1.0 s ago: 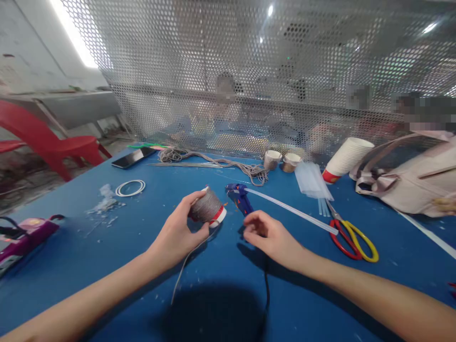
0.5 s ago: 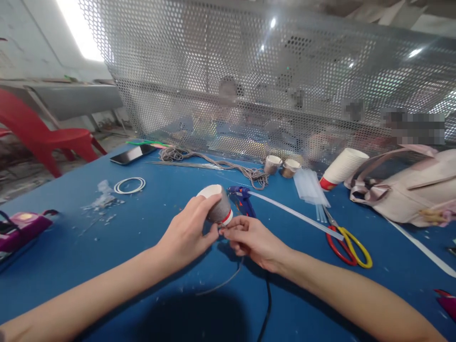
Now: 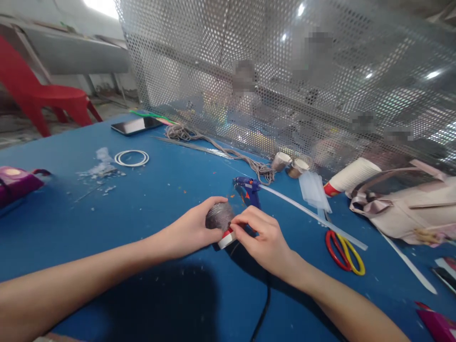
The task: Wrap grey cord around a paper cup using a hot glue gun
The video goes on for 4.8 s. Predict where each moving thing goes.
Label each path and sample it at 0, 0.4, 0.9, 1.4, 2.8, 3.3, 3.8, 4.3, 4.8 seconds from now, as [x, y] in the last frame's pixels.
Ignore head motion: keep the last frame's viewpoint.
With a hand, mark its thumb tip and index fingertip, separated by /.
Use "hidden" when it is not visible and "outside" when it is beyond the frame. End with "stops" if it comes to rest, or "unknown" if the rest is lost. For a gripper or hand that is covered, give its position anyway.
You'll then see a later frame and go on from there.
paper cup wrapped in grey cord: [222, 223] [224, 224] [225, 218] [224, 217] [222, 218] [225, 215] [225, 213] [224, 212] [222, 210]
left hand: [223, 232]/[228, 204] [223, 235]/[229, 205] [218, 231]/[231, 200] [221, 230]/[229, 203] [217, 218]/[222, 206] [209, 202]/[221, 201] [219, 224]/[228, 202] [214, 222]/[225, 198] [221, 223]/[228, 196]
right hand: [235, 225]/[231, 231] [236, 226]/[237, 233] [239, 225]/[238, 233] [238, 225]/[237, 233] [232, 226]/[237, 211] [228, 226]/[234, 205] [227, 225]/[235, 206] [239, 214]/[235, 208] [236, 223]/[232, 227]

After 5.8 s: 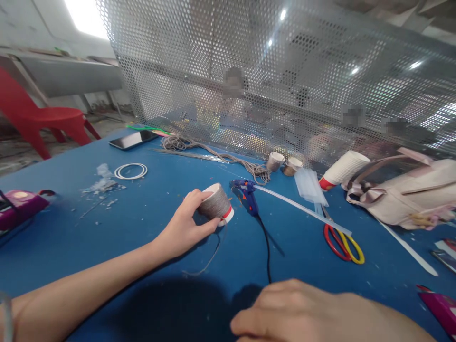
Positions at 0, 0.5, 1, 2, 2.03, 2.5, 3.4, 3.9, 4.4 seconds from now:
paper cup wrapped in grey cord: [217, 204] [215, 203] [211, 199] [207, 195] stops
blue hot glue gun: [245, 192] [247, 191] [259, 197] [244, 224] [244, 224] [242, 229] [252, 213] [253, 214] [255, 207]
left hand: [216, 217]/[216, 203] [216, 215]/[214, 202] [212, 210]/[209, 203] [210, 207]/[209, 201] stops
right hand: outside [247, 196]/[249, 192] [249, 206]/[252, 211] [239, 233]/[241, 234] [239, 233]/[241, 233] [239, 234]/[240, 235] [243, 221]/[257, 230] [245, 220]/[259, 228] [246, 216]/[258, 227]

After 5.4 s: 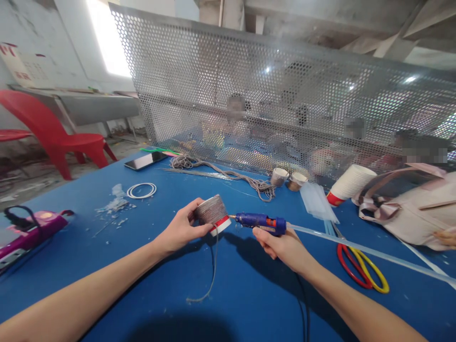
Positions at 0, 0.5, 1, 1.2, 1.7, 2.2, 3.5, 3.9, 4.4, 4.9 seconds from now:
paper cup wrapped in grey cord: [213, 214] [213, 214] [215, 214] [216, 214] [220, 222] [219, 230] [219, 244] stops
blue hot glue gun: [261, 222] [264, 203] [247, 203] [250, 205] stops
left hand: [213, 225]/[211, 214] [214, 224]/[212, 214] [215, 226]/[212, 220] [216, 226]/[212, 220] [220, 237]/[218, 226] [219, 243]/[217, 226] [215, 244]/[215, 233] [216, 243]/[215, 234] [216, 238]/[213, 233] [214, 233]/[208, 234]
right hand: [251, 229]/[262, 243] [258, 207]/[256, 217] [241, 208]/[244, 211] [246, 216]/[250, 212] [232, 251]/[235, 235] [220, 254]/[229, 253] [232, 249]/[232, 256] stops

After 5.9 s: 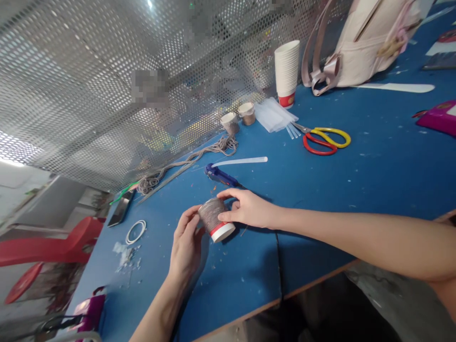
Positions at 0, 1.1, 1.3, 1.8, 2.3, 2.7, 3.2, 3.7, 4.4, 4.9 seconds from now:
paper cup wrapped in grey cord: [216, 219] [211, 217] [211, 217] [213, 216] [211, 217] [212, 219] [198, 215] stops
blue hot glue gun: [220, 175] [220, 175] [220, 175] [220, 175] [220, 175] [220, 175] [220, 175] [219, 174] [242, 191] [242, 211]
left hand: [199, 216]/[201, 211] [211, 223]/[203, 223] [218, 227]/[208, 218] [215, 226]/[208, 215] [219, 227]/[206, 212] [219, 228]/[208, 217] [206, 221]/[195, 222] [205, 222]/[190, 221] [206, 220]/[193, 220] [207, 222]/[196, 220]
right hand: [217, 220]/[215, 201] [225, 220]/[225, 219] [226, 220]/[226, 221] [227, 217]/[227, 220] [228, 218]/[228, 223] [226, 221]/[226, 222] [237, 265]/[229, 258] [226, 180]/[228, 177] [241, 205]/[243, 207] [239, 224]/[244, 226]

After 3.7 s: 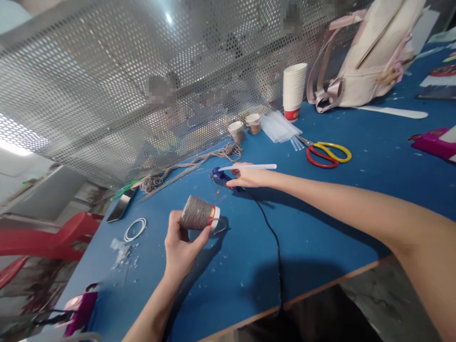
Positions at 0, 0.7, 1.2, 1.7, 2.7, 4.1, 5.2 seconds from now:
blue hot glue gun: [224, 178] [247, 195] [245, 214] [245, 224] [248, 225] [251, 210] [248, 222]
left hand: [208, 223]/[194, 221] [208, 222]/[196, 220] [209, 224]/[198, 220] [211, 224]/[200, 220] [213, 228]/[203, 220] [211, 232]/[199, 217] [214, 231]/[203, 216]
right hand: [229, 184]/[232, 181] [244, 209]/[246, 211] [241, 227]/[246, 230] [243, 235]/[251, 236] [245, 235]/[251, 234] [247, 222]/[259, 226] [244, 234]/[256, 236]

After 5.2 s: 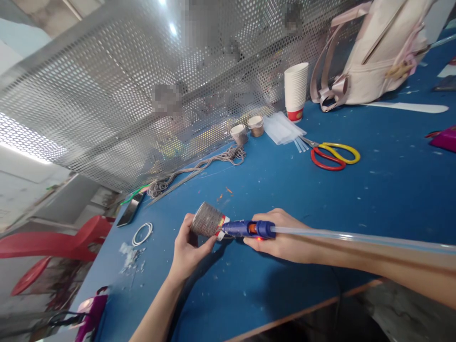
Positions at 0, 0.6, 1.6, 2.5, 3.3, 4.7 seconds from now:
paper cup wrapped in grey cord: [209, 221] [208, 223] [206, 223] [218, 227] [226, 238] [227, 241]
blue hot glue gun: [250, 229] [252, 211] [235, 184] [237, 197] stops
left hand: [217, 237]/[206, 222] [214, 238]/[202, 222] [212, 237]/[202, 221] [222, 238]/[213, 231] [230, 246]/[224, 233] [228, 251]/[223, 235]
right hand: [247, 241]/[260, 243] [248, 226]/[269, 233] [227, 191]/[237, 193] [241, 241]/[240, 217] [239, 243]/[244, 245] [242, 248]/[249, 247]

